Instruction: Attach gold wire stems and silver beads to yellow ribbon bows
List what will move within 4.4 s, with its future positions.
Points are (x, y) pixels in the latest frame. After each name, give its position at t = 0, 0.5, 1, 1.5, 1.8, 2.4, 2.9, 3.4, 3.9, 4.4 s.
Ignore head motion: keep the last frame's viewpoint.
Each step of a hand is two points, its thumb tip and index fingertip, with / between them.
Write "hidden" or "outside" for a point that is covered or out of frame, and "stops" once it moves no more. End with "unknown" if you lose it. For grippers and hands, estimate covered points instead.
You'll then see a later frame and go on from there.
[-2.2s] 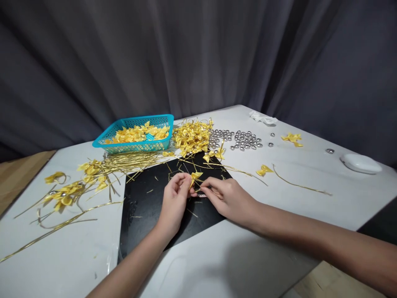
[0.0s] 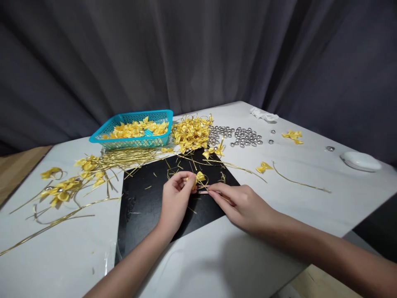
yellow ribbon bow with silver bead: (198, 178) (199, 177) (198, 176) (199, 176) (201, 177) (210, 189) (200, 181) (200, 180) (204, 184) (203, 185)
thin gold wire strand: (206, 186) (207, 185) (208, 185) (210, 185) (212, 185) (209, 179) (210, 177) (207, 186) (217, 191) (219, 190)
left hand: (197, 174)/(197, 177) (196, 173)/(197, 177) (196, 173)/(196, 177) (198, 174)/(198, 177) (201, 177)/(200, 178) (211, 186)/(195, 176) (198, 178)/(184, 174) (199, 178)/(184, 175) (201, 182)/(188, 178) (202, 183)/(189, 181)
right hand: (213, 194)/(206, 194) (215, 192)/(210, 193) (217, 194)/(211, 195) (218, 191)/(215, 192) (220, 188)/(217, 191) (203, 169)/(202, 171) (214, 170)/(212, 173) (219, 196)/(208, 196) (224, 203)/(208, 198) (213, 170)/(215, 175)

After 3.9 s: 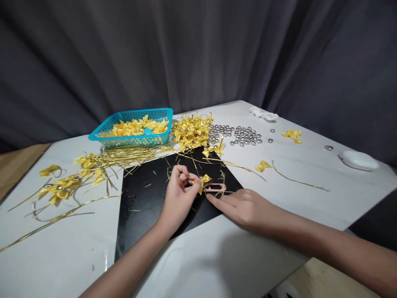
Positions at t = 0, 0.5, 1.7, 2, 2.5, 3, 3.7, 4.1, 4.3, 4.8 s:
yellow ribbon bow with silver bead: (203, 181) (203, 182) (201, 179) (202, 181) (206, 184) (207, 180) (200, 172) (202, 174) stops
thin gold wire strand: (216, 189) (219, 187) (214, 184) (209, 174) (219, 176) (225, 180) (220, 183) (214, 186) (217, 194) (216, 197)
left hand: (201, 180)/(188, 176) (202, 181)/(189, 178) (200, 178)/(197, 171) (201, 182)/(198, 175) (205, 183)/(206, 180) (208, 180)/(207, 185) (204, 175)/(201, 178) (205, 176)/(205, 178) (206, 177)/(208, 180) (203, 176)/(204, 181)
right hand: (224, 200)/(208, 196) (213, 167)/(215, 173) (194, 160)/(197, 163) (199, 145)/(200, 149) (246, 105)/(252, 113) (305, 117)/(307, 137) (221, 165)/(213, 170) (213, 177)/(212, 179) (208, 182)/(210, 187) (208, 185)/(205, 186)

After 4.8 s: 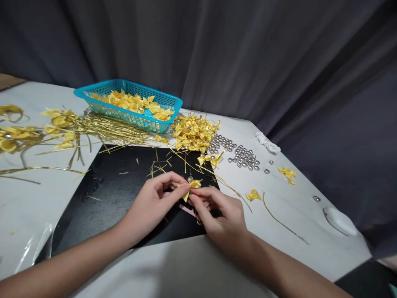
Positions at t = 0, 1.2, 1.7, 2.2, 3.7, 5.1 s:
yellow ribbon bow with silver bead: (190, 187) (192, 187) (183, 175) (179, 172) (179, 175) (189, 182)
thin gold wire strand: (198, 215) (200, 218) (199, 183) (200, 184) (202, 188) (208, 190)
left hand: (192, 186)/(191, 191) (192, 186)/(192, 192) (186, 175)/(183, 182) (182, 171)/(178, 179) (183, 173)/(177, 181) (190, 182)/(185, 187)
right hand: (193, 198)/(189, 197) (188, 196)/(190, 183) (210, 183)/(213, 190) (235, 166)/(238, 171) (242, 170)/(243, 176) unknown

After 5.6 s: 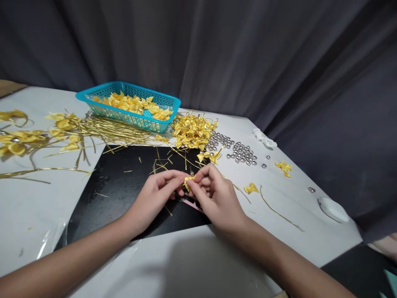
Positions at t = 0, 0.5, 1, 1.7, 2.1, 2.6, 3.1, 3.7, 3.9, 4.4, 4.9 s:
yellow ribbon bow with silver bead: (189, 180) (188, 176) (190, 175) (192, 178) (189, 177) (190, 176) (179, 169) (188, 180) (191, 182) (196, 191) (189, 181)
thin gold wire strand: (195, 190) (193, 187) (195, 184) (193, 188) (190, 188) (190, 186) (196, 181) (205, 175) (206, 177) (188, 170) (201, 174)
left hand: (190, 177)/(194, 182) (188, 174)/(187, 179) (191, 176)/(189, 177) (192, 178)/(191, 180) (190, 176)/(188, 180) (190, 176)/(189, 181) (180, 168)/(178, 172) (189, 178)/(187, 184) (190, 182)/(189, 187) (194, 188)/(194, 194) (190, 180)/(188, 186)
right hand: (189, 181)/(195, 184) (191, 187)/(190, 192) (198, 186)/(200, 195) (194, 183)/(195, 193) (193, 187)/(188, 189) (191, 184)/(188, 188) (209, 173)/(209, 189) (220, 165)/(223, 169) (211, 170)/(218, 175) (179, 154)/(183, 157) (208, 159)/(207, 163)

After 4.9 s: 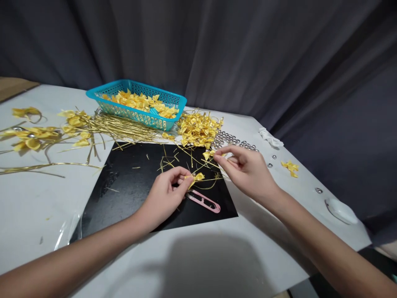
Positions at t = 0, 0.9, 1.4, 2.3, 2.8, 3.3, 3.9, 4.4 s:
yellow ribbon bow with silver bead: (196, 179) (194, 176) (194, 175) (188, 170) (189, 169) (190, 171) (191, 178) (194, 179)
thin gold wire strand: (208, 172) (208, 187) (207, 187) (208, 178) (210, 179) (211, 187) (199, 203) (201, 203)
left hand: (197, 177)/(195, 184) (196, 173)/(194, 179) (194, 173)/(193, 180) (189, 167)/(187, 173) (188, 168)/(187, 174) (191, 169)/(190, 174) (198, 176)/(197, 176) (200, 179)/(199, 181)
right hand: (215, 158)/(214, 161) (210, 206)/(198, 203) (208, 206)/(203, 207) unknown

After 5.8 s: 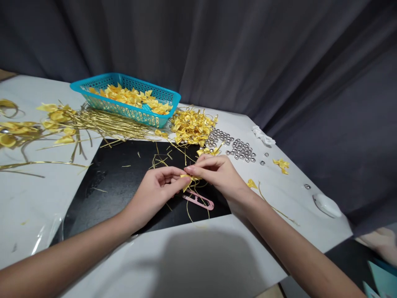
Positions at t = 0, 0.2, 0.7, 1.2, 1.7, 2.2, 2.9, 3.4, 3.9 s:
yellow ribbon bow with silver bead: (189, 180) (190, 182) (194, 183) (195, 185) (182, 169) (181, 166) (181, 168) (180, 167) (196, 191)
thin gold wire strand: (194, 203) (194, 203) (195, 204) (194, 205) (189, 197) (196, 175) (183, 181) (196, 180) (207, 176)
left hand: (193, 179)/(193, 179) (193, 179)/(193, 181) (195, 181)/(195, 184) (196, 184)/(194, 187) (185, 167)/(183, 170) (183, 165)/(179, 168) (185, 167)/(180, 170) (183, 165)/(179, 169) (197, 187)/(194, 194)
right hand: (187, 169)/(187, 172) (187, 170)/(185, 174) (188, 169)/(184, 175) (187, 170)/(185, 178) (187, 174)/(182, 182) (210, 181)/(211, 182) (184, 177)/(180, 178) (216, 185)/(228, 195) (233, 159)/(229, 164)

